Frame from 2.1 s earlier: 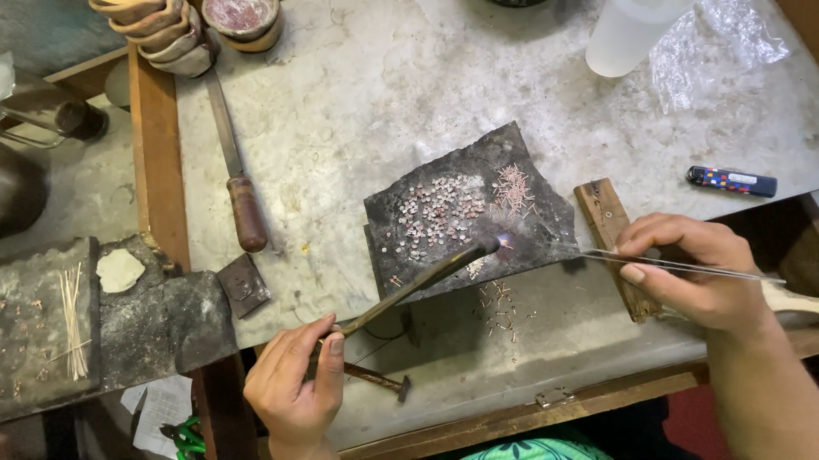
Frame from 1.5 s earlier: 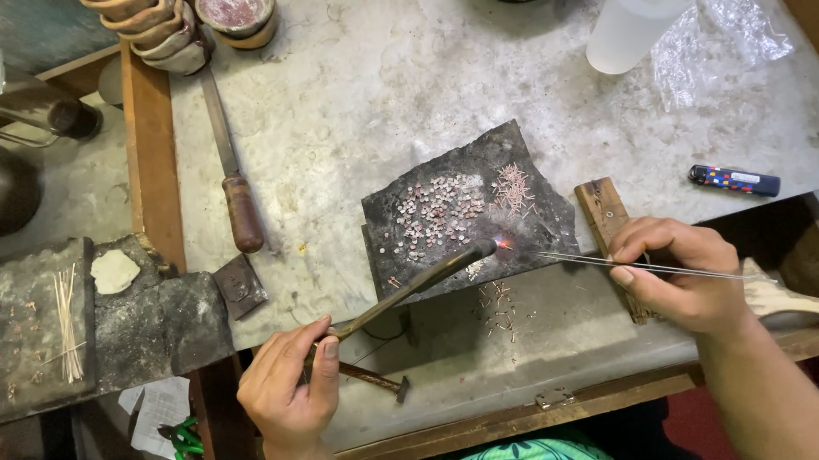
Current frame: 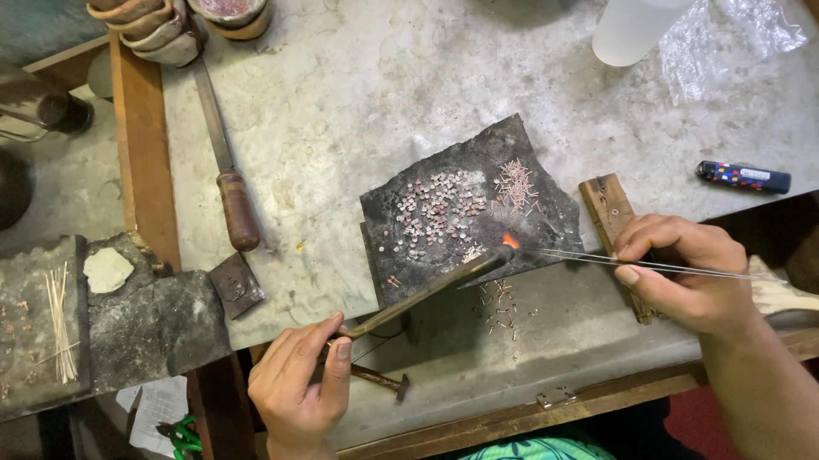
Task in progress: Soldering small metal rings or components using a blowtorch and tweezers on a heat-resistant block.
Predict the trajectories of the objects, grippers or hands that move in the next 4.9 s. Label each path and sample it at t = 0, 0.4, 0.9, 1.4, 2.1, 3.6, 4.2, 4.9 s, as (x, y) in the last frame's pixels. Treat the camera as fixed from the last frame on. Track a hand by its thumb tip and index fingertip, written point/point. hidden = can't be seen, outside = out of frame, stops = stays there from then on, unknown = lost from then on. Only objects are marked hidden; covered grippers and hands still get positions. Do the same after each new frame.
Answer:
brass blowtorch: (412, 300) (411, 300) (384, 292) (408, 305) (409, 301) (406, 296) (415, 298) (367, 268)
long steel tweezers: (648, 264) (649, 265) (671, 257) (657, 271) (655, 273) (654, 275) stops
left hand: (345, 339)/(340, 320) (345, 337)/(340, 317) (306, 345)/(302, 325) (342, 340)/(335, 318) (343, 336)/(335, 314) (336, 336)/(329, 316) (344, 337)/(337, 317) (300, 337)/(293, 317)
right hand: (619, 270)/(628, 262) (618, 271)/(629, 263) (638, 262)/(645, 251) (629, 277)/(633, 257) (623, 279)/(624, 262) (623, 280)/(627, 267) (633, 284)/(629, 279) (625, 286)/(629, 271)

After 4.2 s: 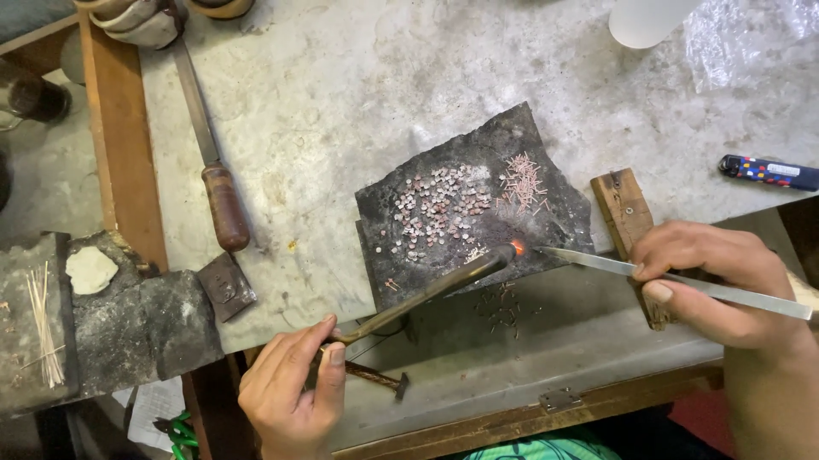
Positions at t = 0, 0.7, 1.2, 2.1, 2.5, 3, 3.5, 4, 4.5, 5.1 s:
brass blowtorch: (415, 302) (364, 270) (365, 274) (370, 281) (398, 291) (410, 300) (408, 292) (406, 298) (418, 301) (414, 301)
long steel tweezers: (676, 281) (669, 284) (654, 281) (650, 276) (644, 274) (647, 273) (648, 272) (645, 271) (648, 277) (640, 302)
left hand: (339, 345)/(332, 323) (292, 346)/(285, 323) (293, 345)/(287, 324) (296, 348)/(292, 325) (315, 345)/(311, 324) (334, 345)/(331, 326) (339, 343)/(333, 329) (330, 348)/(323, 332) (341, 346)/(334, 333) (338, 347)/(332, 327)
right hand: (648, 288)/(643, 283) (638, 290)/(644, 274) (626, 288)/(634, 272) (624, 285)/(629, 271) (619, 280)/(624, 269) (619, 276)/(621, 268) (615, 276)/(619, 265) (613, 276)/(614, 264) (614, 280)/(616, 265) (605, 299)/(608, 288)

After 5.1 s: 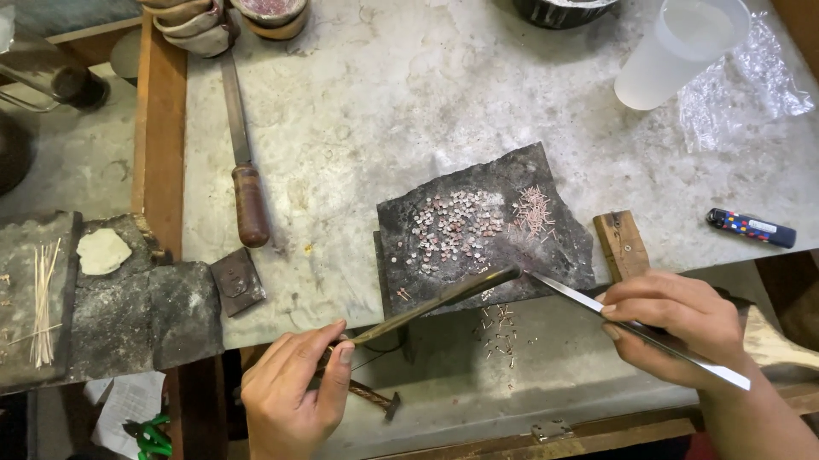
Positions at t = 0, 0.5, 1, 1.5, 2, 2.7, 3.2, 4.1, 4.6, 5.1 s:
brass blowtorch: (425, 308) (427, 306) (410, 301) (388, 289) (410, 300) (428, 304) (435, 308) (440, 310) stops
long steel tweezers: (637, 328) (628, 338) (624, 340) (645, 320) (642, 341) (656, 320) (663, 328) stops
left hand: (348, 344)/(344, 325) (351, 345)/(347, 325) (335, 342)/(329, 325) (311, 342)/(309, 324) (338, 342)/(331, 325) (348, 344)/(342, 322) (356, 343)/(351, 324) (363, 344)/(355, 325) stops
right hand: (604, 325)/(608, 314) (596, 334)/(599, 320) (592, 332)/(593, 316) (602, 314)/(608, 297) (604, 326)/(604, 319) (614, 314)/(622, 297) (610, 314)/(617, 301) (615, 311)/(622, 300) stops

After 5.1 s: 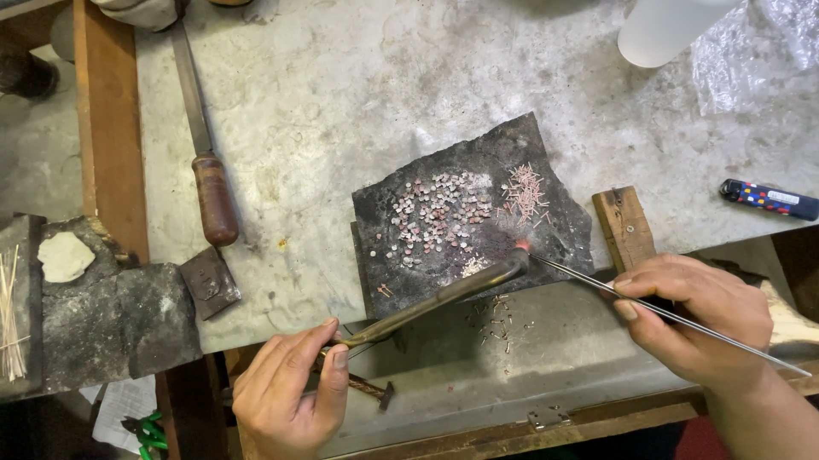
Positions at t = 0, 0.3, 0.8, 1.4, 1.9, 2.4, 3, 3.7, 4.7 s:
brass blowtorch: (425, 305) (427, 307) (428, 306) (428, 308) (431, 312) (432, 311) (430, 311) (357, 290) (355, 284)
long steel tweezers: (671, 316) (671, 315) (676, 318) (678, 318) (680, 319) (682, 320) (686, 321) (681, 321) (677, 342)
tiny metal component: (523, 245) (523, 245) (524, 247) (524, 247) (524, 247) (524, 247) (524, 247) (526, 253) (532, 262)
left hand: (340, 347)/(333, 326) (343, 347)/(336, 326) (343, 348)/(336, 326) (345, 347)/(338, 326) (346, 351)/(339, 325) (345, 350)/(338, 326) (343, 352)/(334, 325) (284, 350)/(276, 327) (282, 347)/(276, 320)
right hand: (615, 299)/(624, 287) (617, 301)/(623, 287) (619, 299)/(625, 287) (619, 300)/(624, 288) (620, 300)/(627, 288) (621, 299)/(628, 291) (625, 299)/(631, 294) (617, 302)/(628, 292) (643, 331)/(646, 320)

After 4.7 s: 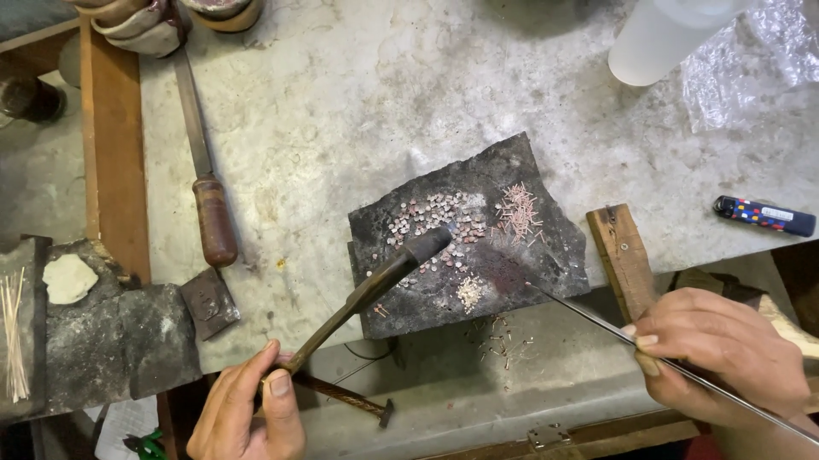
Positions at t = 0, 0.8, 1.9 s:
long steel tweezers: (673, 364) (703, 325) (660, 337)
right hand: (640, 352)/(642, 341) (697, 336)/(678, 311) (608, 341)/(598, 313)

